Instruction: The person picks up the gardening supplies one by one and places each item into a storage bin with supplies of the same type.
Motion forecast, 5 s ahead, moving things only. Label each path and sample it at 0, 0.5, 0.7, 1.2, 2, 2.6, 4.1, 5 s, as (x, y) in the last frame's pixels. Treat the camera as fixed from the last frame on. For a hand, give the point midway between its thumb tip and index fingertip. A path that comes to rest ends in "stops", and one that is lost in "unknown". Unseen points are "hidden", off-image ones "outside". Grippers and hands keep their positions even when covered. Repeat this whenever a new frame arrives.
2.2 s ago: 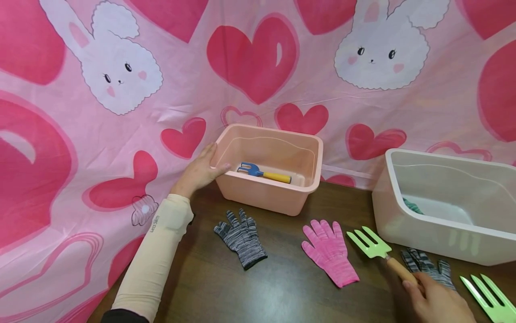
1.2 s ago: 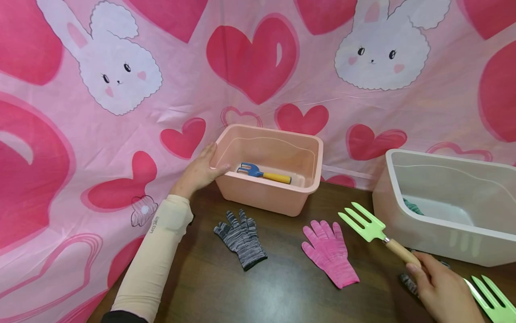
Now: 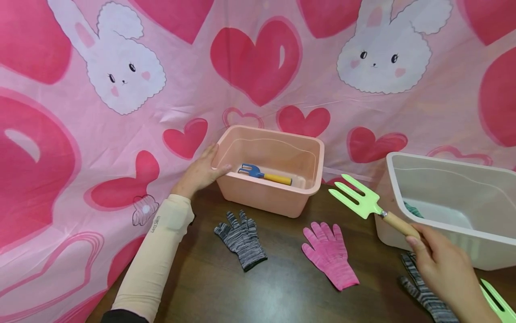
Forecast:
green garden fork with light wooden handle: (377, 209) (372, 198) (369, 193) (354, 182) (332, 167) (323, 163) (290, 153) (278, 147)
right hand: (410, 233) (406, 220) (402, 214) (387, 202) (361, 183) (352, 176) (319, 164) (303, 156)

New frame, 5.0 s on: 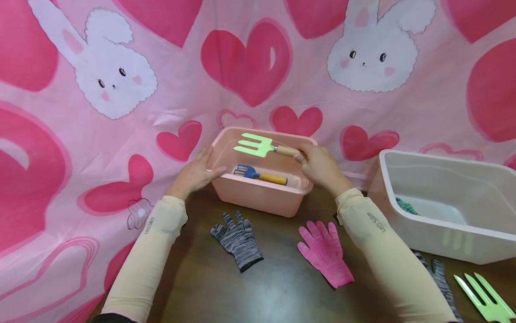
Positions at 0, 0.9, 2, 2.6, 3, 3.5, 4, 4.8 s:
green garden fork with light wooden handle: (270, 147) (266, 152) (254, 152) (249, 154) (243, 158) (239, 163) (238, 166) (238, 168)
right hand: (295, 156) (292, 160) (276, 158) (271, 160) (264, 162) (258, 167) (256, 170) (256, 173)

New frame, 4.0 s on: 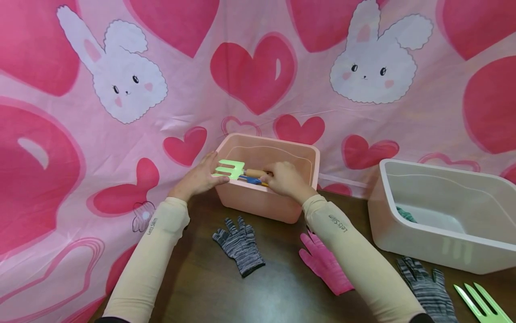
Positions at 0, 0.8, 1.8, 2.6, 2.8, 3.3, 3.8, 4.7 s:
right hand: (260, 176) (260, 179) (270, 168) (280, 177) (285, 179) (302, 186) (331, 200) (391, 235)

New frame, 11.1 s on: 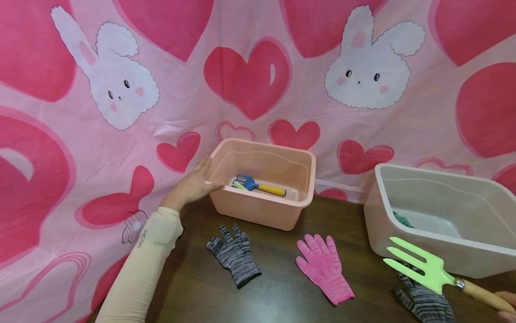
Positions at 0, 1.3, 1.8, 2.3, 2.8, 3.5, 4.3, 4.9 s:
green garden fork with darker wooden handle: hidden hidden (431, 248) (420, 240) (411, 232) (404, 226) (399, 218) (388, 212)

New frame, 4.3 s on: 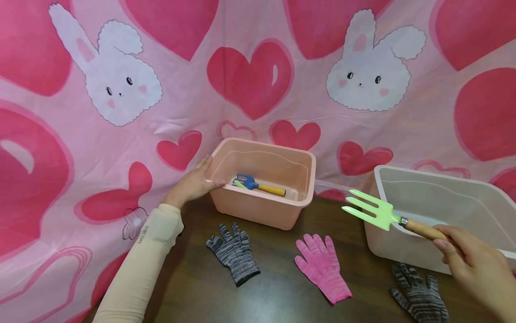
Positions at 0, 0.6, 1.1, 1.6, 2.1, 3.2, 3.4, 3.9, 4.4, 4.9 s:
green garden fork with darker wooden handle: (397, 219) (387, 213) (372, 205) (357, 197) (346, 195) (326, 192) (324, 194) (321, 193) (314, 188) (313, 189)
right hand: (436, 234) (428, 226) (407, 218) (390, 209) (377, 207) (354, 203) (351, 205) (345, 205) (338, 203) (334, 196)

